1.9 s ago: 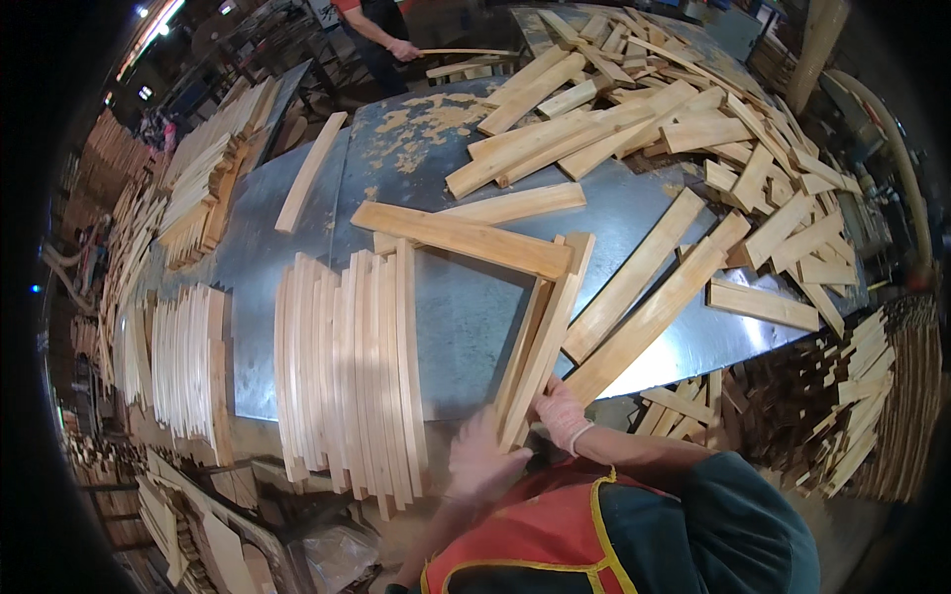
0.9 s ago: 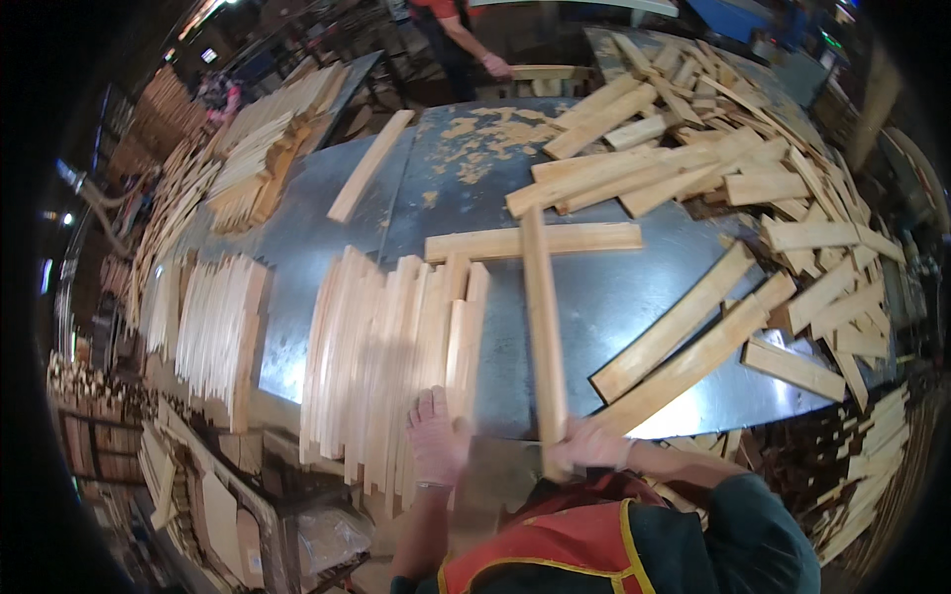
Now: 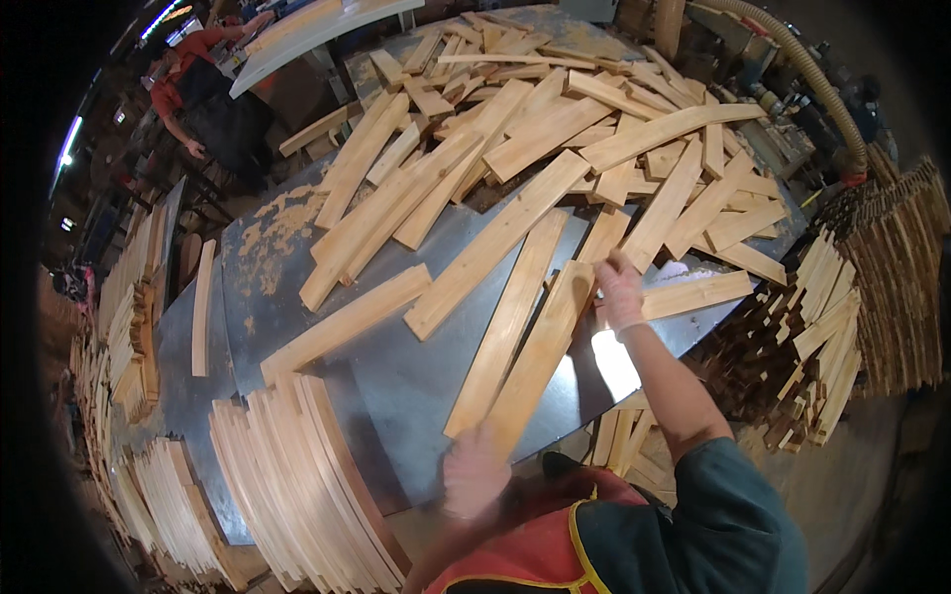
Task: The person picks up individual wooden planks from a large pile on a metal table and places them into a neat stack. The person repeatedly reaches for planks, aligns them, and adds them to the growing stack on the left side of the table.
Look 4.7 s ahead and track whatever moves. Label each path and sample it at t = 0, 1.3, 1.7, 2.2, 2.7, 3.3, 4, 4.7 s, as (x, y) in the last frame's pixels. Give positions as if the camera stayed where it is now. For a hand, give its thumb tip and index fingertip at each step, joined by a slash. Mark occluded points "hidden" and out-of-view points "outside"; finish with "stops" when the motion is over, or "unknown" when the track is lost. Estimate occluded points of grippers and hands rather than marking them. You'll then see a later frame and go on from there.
wooden plank: (349, 322) (349, 322) (349, 322) (349, 322) (349, 322) (297, 352) (316, 405) (423, 377)
wooden plank: (505, 324) (505, 324) (505, 324) (404, 384) (304, 552) (238, 481) stops
wooden plank: (538, 361) (381, 444) (348, 455) (348, 455) (348, 455) hidden hidden hidden
wooden plank: (597, 252) (566, 326) (572, 318) (506, 397) (430, 445) (351, 428) hidden hidden
left hand: (508, 466)/(483, 426) (416, 528)/(386, 506) (489, 445)/(452, 412) (423, 509)/(406, 471) (368, 559)/(360, 551) (387, 471)/(337, 450) (383, 449)/(368, 429) (443, 459)/(423, 444)
right hand: (599, 265)/(608, 251) (538, 392)/(544, 356) (572, 315)/(604, 298) (507, 412)/(504, 392) (431, 472)/(429, 448) (377, 353)/(366, 317) (416, 501)/(408, 464) (477, 429)/(466, 399)

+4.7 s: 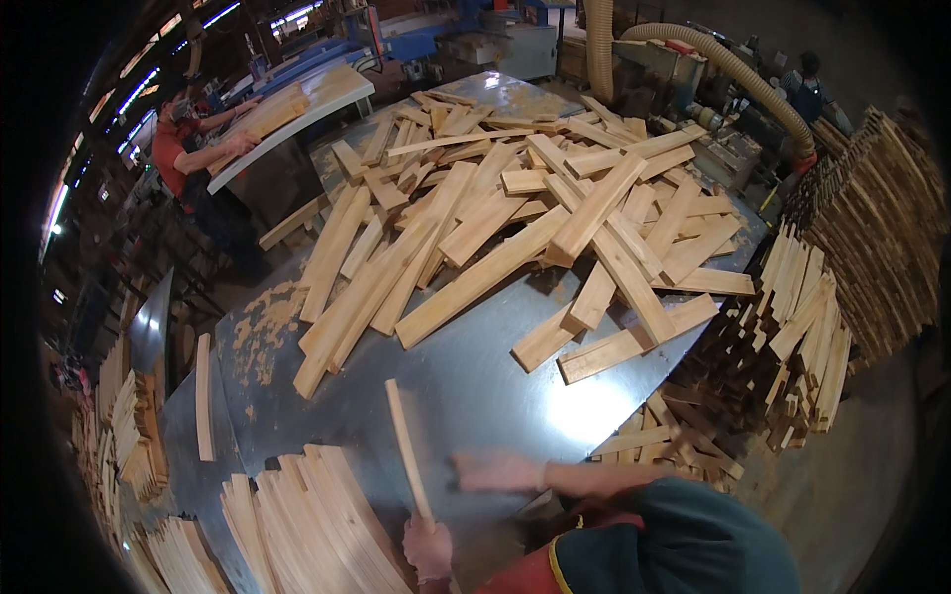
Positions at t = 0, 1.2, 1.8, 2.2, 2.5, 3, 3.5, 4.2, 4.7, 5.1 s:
wooden plank: (410, 453) (327, 564) stops
wooden plank: (597, 211) (413, 460) (363, 510) (369, 518) (369, 518) (369, 518) hidden hidden hidden hidden
wooden plank: hidden (493, 322) (493, 322) (475, 324) (469, 380) (396, 513) (377, 509) (385, 523) hidden hidden
wooden plank: hidden (526, 310) (526, 310) (526, 310) (501, 356) (431, 435) (431, 435) (423, 452) (384, 495) (391, 487)
wooden plank: hidden (594, 254) (596, 308) (545, 326) (533, 369) (405, 489) (462, 292) stops
wooden plank: hidden hidden hidden hidden hidden (545, 296) (545, 296) (433, 446) (393, 497) (408, 483)
left hand: (443, 524)/(422, 513) (438, 525)/(413, 510) (417, 535)/(380, 516) (481, 411)/(443, 399) (484, 461)/(477, 450) (464, 577)/(451, 567) (448, 542)/(408, 525) (482, 509)/(462, 485) (477, 558)/(425, 546) (448, 558)/(409, 548)
right hand: (464, 491)/(452, 467) (487, 557)/(481, 508) (612, 294)/(627, 289) (543, 336)/(563, 313) (537, 390)/(526, 374) (441, 510)/(442, 493) (481, 351)/(487, 314) (462, 470)/(467, 437) (440, 558)/(456, 530) (598, 369)/(591, 353)

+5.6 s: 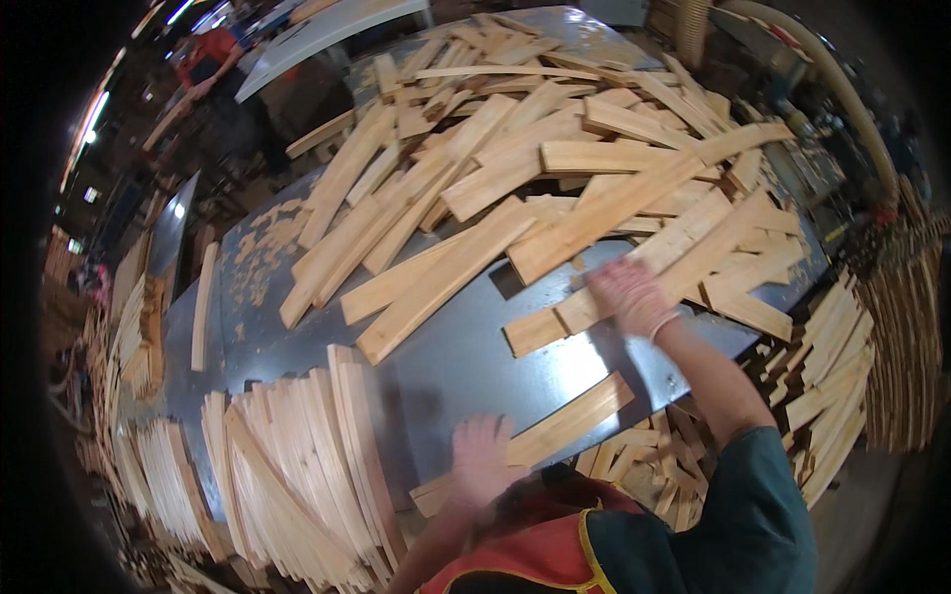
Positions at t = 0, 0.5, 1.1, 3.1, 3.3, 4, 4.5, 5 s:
wooden plank: (528, 443) (460, 469) (356, 451) hidden hidden hidden hidden hidden
wooden plank: (646, 260) (550, 363) (368, 446) hidden hidden hidden hidden hidden
wooden plank: (606, 215) (606, 215) (606, 215) (388, 454) (390, 471) (390, 471) hidden hidden
wooden plank: hidden hidden hidden (584, 358) (584, 358) (453, 425) (397, 449) (398, 441)
wooden plank: hidden hidden hidden (668, 238) (601, 342) (581, 390) (560, 386) (479, 400)
left hand: (525, 466)/(508, 419) (472, 537)/(467, 507) (420, 505)/(378, 485) (420, 501)/(383, 470) (514, 473)/(480, 436) (488, 517)/(487, 492) (461, 528)/(423, 508) (523, 484)/(474, 447)
right hand: (612, 309)/(598, 282) (536, 391)/(526, 348) (410, 410)/(405, 381) (653, 313)/(680, 293) (643, 356)/(664, 344) (561, 476)/(564, 447) (469, 514)/(460, 486) (557, 402)/(564, 372)

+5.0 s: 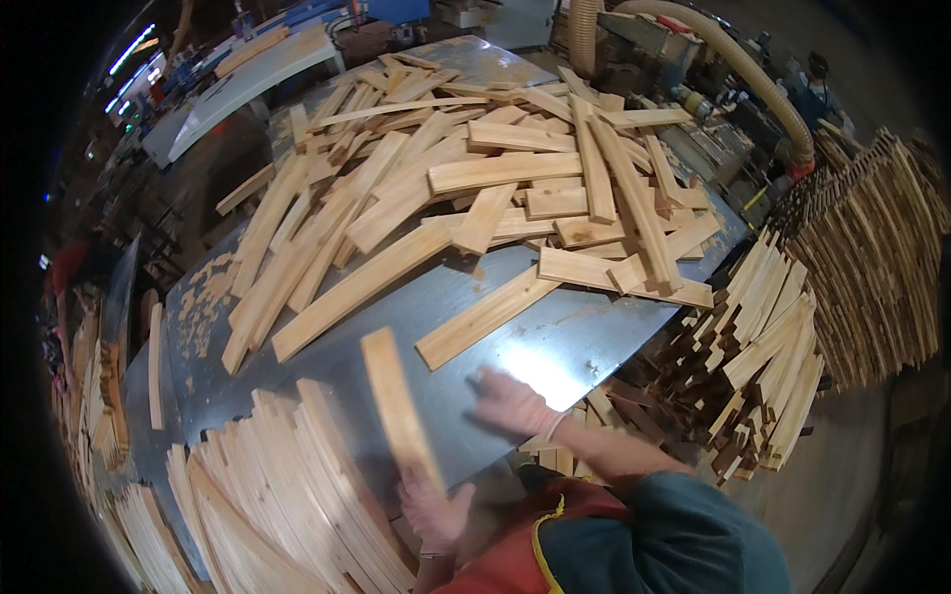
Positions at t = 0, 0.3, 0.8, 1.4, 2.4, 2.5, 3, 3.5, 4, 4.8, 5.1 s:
wooden plank: (401, 416) (392, 412) (382, 428) (343, 458) (340, 457) hidden hidden hidden hidden hidden hidden
wooden plank: (636, 200) (628, 195) (581, 264) (358, 446) (357, 455) (357, 455) hidden hidden hidden hidden hidden
wooden plank: (487, 316) (487, 316) (487, 316) (487, 316) (455, 413) (435, 434) (409, 455) (383, 436) (366, 424) hidden hidden
wooden plank: hidden hidden hidden (618, 287) (665, 268) (656, 263) (637, 297) (391, 490) (334, 468) (198, 496) (235, 492)
wooden plank: hidden hidden hidden hidden (550, 286) (550, 286) (550, 286) (550, 286) (550, 286) (550, 286) (557, 338)
left hand: (467, 493)/(412, 464) (439, 494)/(382, 472) (421, 491)/(387, 472) (423, 524)/(379, 507) (469, 466)/(443, 439) (458, 479)/(445, 448) (419, 511)/(387, 494) (422, 502)/(391, 488) (424, 497)/(407, 485) (304, 546)/(281, 526) (311, 541)/(276, 523)
right hand: (476, 406)/(479, 377) (641, 259)/(676, 232) (591, 347)/(590, 309) (436, 512)/(421, 494) (642, 294)/(664, 278) (641, 286)/(664, 278) (630, 333)/(624, 315) (481, 529)/(455, 491) (409, 455)/(413, 426) (283, 521)/(282, 491) (448, 339)/(481, 303)

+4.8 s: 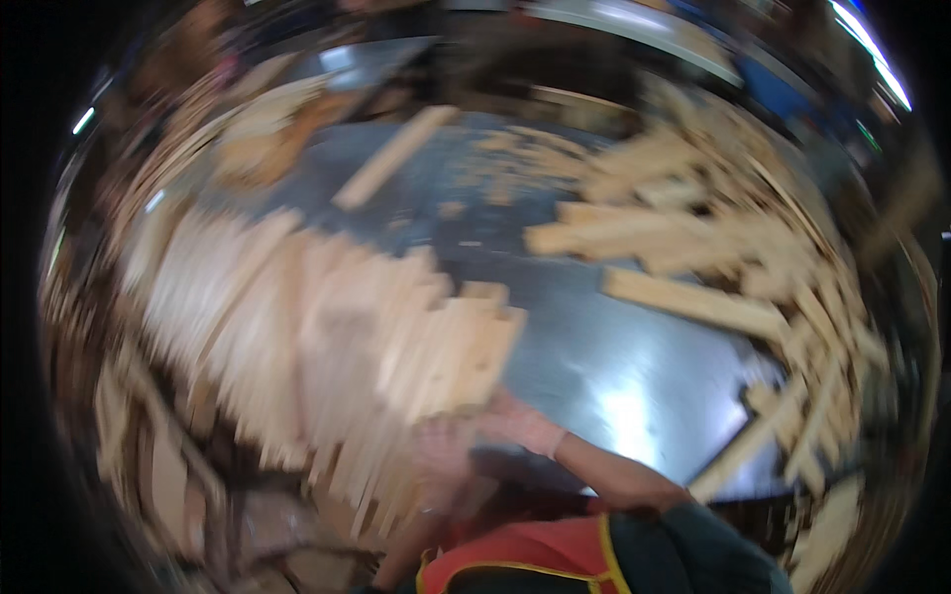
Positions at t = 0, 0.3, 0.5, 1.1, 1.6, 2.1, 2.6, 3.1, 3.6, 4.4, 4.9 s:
wooden plank: (695, 301) (695, 301) (695, 301) (695, 301) (695, 301) (695, 301) (644, 363) (571, 365) (556, 375) (540, 387) hidden
wooden plank: (487, 364) (533, 391) (576, 422) (576, 422) hidden hidden hidden hidden hidden hidden hidden
wooden plank: (750, 438) (765, 440) (753, 442) (647, 398) (555, 425) (477, 411) (477, 411) hidden hidden hidden hidden
wooden plank: hidden (818, 415) (818, 415) (781, 451) (570, 427) (497, 414) (497, 414) (497, 414) hidden hidden hidden
wooden plank: hidden hidden hidden hidden (630, 239) (630, 239) (630, 239) (618, 257) (562, 365) (556, 397) hidden
long brown-streaked plank: hidden hidden hidden hidden hidden hidden hidden hidden (805, 334) (754, 370) (753, 332)
left hand: (464, 457)/(459, 422) (468, 454)/(449, 414) (544, 473)/(538, 429) (614, 465)/(605, 425) (556, 497)/(558, 458) (548, 492)/(539, 455) (594, 447)/(587, 397) (545, 459)/(529, 439) (517, 460)/(504, 432) (627, 455)/(625, 402) (646, 415)/(645, 412)
right hand: (480, 425)/(490, 393) (734, 400)/(763, 395) (728, 434)/(756, 434) (774, 443)/(777, 437) (545, 498)/(547, 454) (580, 345)/(578, 343) (639, 400)/(632, 406) (653, 275)/(638, 241) (535, 427)/(544, 419) (747, 376)/(753, 365) (783, 347)/(778, 354)

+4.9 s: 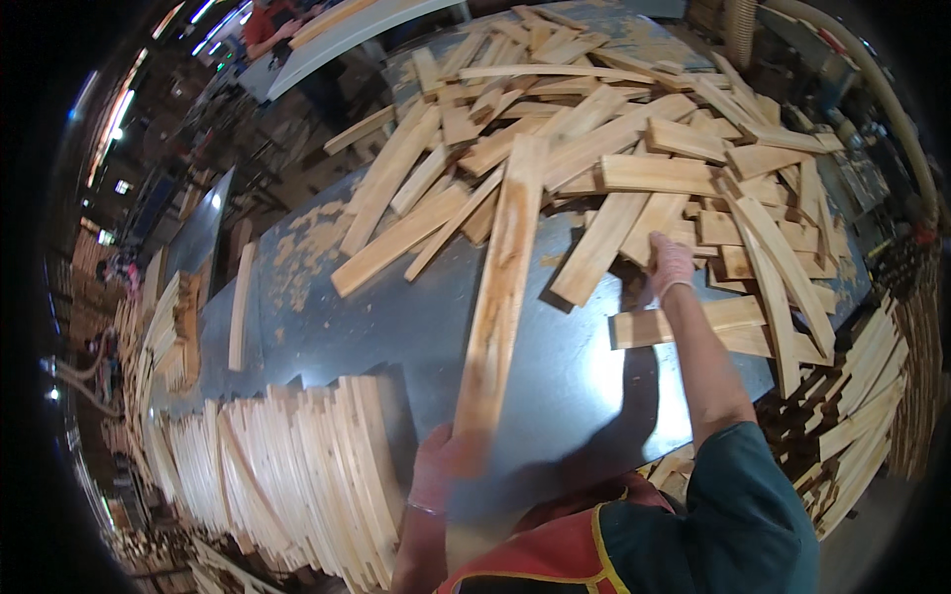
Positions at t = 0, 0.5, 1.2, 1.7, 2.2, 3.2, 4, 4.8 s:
long brown-streaked plank: (498, 304) (406, 392) (369, 449) (478, 46) hidden hidden hidden hidden
wooden plank: (657, 220) (527, 372) hidden hidden hidden hidden hidden hidden
wooden plank: hidden hidden (670, 227) (670, 227) (661, 277) (515, 419) (504, 370) (311, 489)
pair of wooden planks: hidden hidden hidden hidden hidden (747, 407) (740, 386) (411, 465)
left hand: (464, 437)/(468, 431) (412, 486)/(418, 476) (397, 529)/(407, 519) (433, 270)/(412, 240) (505, 437)/(481, 410) (520, 473)/(527, 461) (549, 457)/(549, 442) (399, 556)/(383, 529)
right hand: (650, 233)/(654, 242) (535, 367)/(539, 349) (447, 488)/(450, 477) (655, 257)/(659, 261) (614, 352)/(603, 350) (535, 477)/(524, 458) (733, 405)/(736, 356) (399, 442)/(410, 445)

